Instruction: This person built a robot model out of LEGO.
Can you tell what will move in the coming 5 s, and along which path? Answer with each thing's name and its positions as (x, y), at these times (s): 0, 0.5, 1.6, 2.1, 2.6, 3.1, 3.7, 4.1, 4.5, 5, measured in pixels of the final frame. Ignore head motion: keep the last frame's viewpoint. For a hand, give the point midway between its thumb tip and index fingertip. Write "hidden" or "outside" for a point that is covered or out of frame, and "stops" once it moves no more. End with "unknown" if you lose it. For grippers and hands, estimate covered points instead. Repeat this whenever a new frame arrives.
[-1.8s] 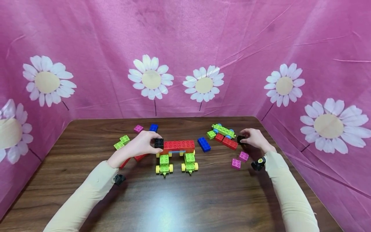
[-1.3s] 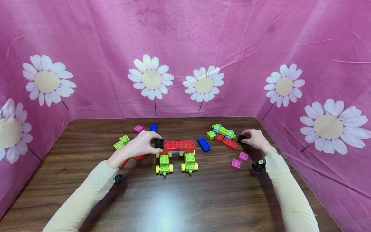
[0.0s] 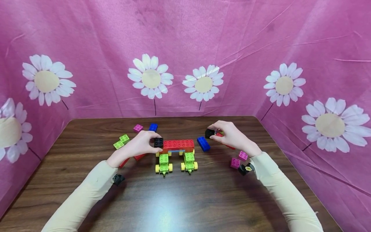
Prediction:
black square brick: (209, 133) (198, 138) (194, 141) stops
right hand: (214, 134) (203, 138) (197, 141) stops

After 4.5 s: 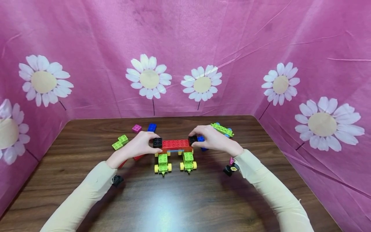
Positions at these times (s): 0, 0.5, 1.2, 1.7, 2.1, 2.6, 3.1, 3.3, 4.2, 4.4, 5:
lime green square brick: (117, 146) (117, 146) (117, 146) (117, 146) (117, 146) (118, 146) (117, 145) (117, 143) (144, 129) (150, 129) (166, 133)
left hand: (164, 148) (164, 148) (159, 140) (134, 130) (121, 138) (119, 147) (118, 147) (118, 145) (146, 129) (152, 130) (168, 134)

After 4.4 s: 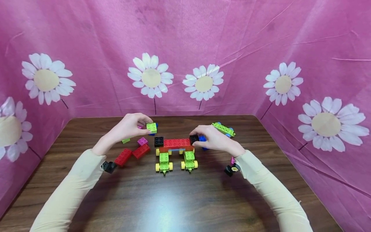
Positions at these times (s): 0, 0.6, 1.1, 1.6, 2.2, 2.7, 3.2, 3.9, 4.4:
lime green square brick: (151, 128) (167, 132) (172, 138) stops
left hand: (153, 129) (170, 133) (174, 139) (175, 141) stops
right hand: (194, 142) (195, 141) (194, 141) (194, 141) (194, 141) (194, 142) (194, 142) (202, 131) (213, 127)

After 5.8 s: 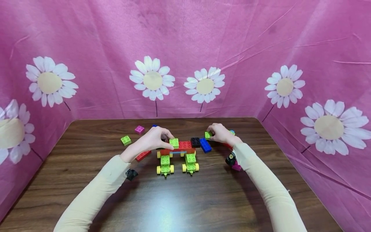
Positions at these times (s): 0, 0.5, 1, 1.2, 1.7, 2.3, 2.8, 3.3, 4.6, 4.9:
lime green square brick: (208, 135) (206, 128) (195, 128) (191, 131) (185, 140) (183, 142) stops
right hand: (212, 136) (211, 129) (200, 129) (195, 132) (188, 142) (185, 144) stops

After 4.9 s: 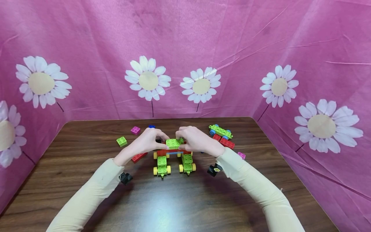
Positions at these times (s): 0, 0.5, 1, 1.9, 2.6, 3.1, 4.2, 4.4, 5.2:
blue rectangular brick: (151, 127) (151, 127) (151, 129) (151, 131) (151, 131) (148, 125) (165, 130) (169, 135) (175, 139)
left hand: (171, 146) (171, 146) (166, 134) (153, 133) (151, 131) (148, 125) (166, 131) (170, 136) (175, 140)
right hand: (182, 146) (182, 146) (184, 145) (184, 145) (184, 145) (184, 145) (185, 145) (186, 145) (189, 144)

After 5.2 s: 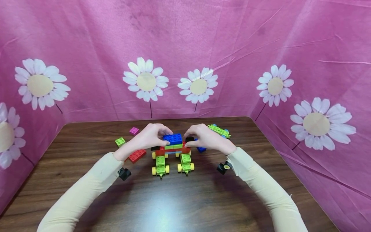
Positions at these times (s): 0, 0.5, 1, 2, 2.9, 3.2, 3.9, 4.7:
right hand: (187, 144) (187, 144) (187, 144) (183, 140) (182, 141) (182, 141) (183, 140) (204, 139)

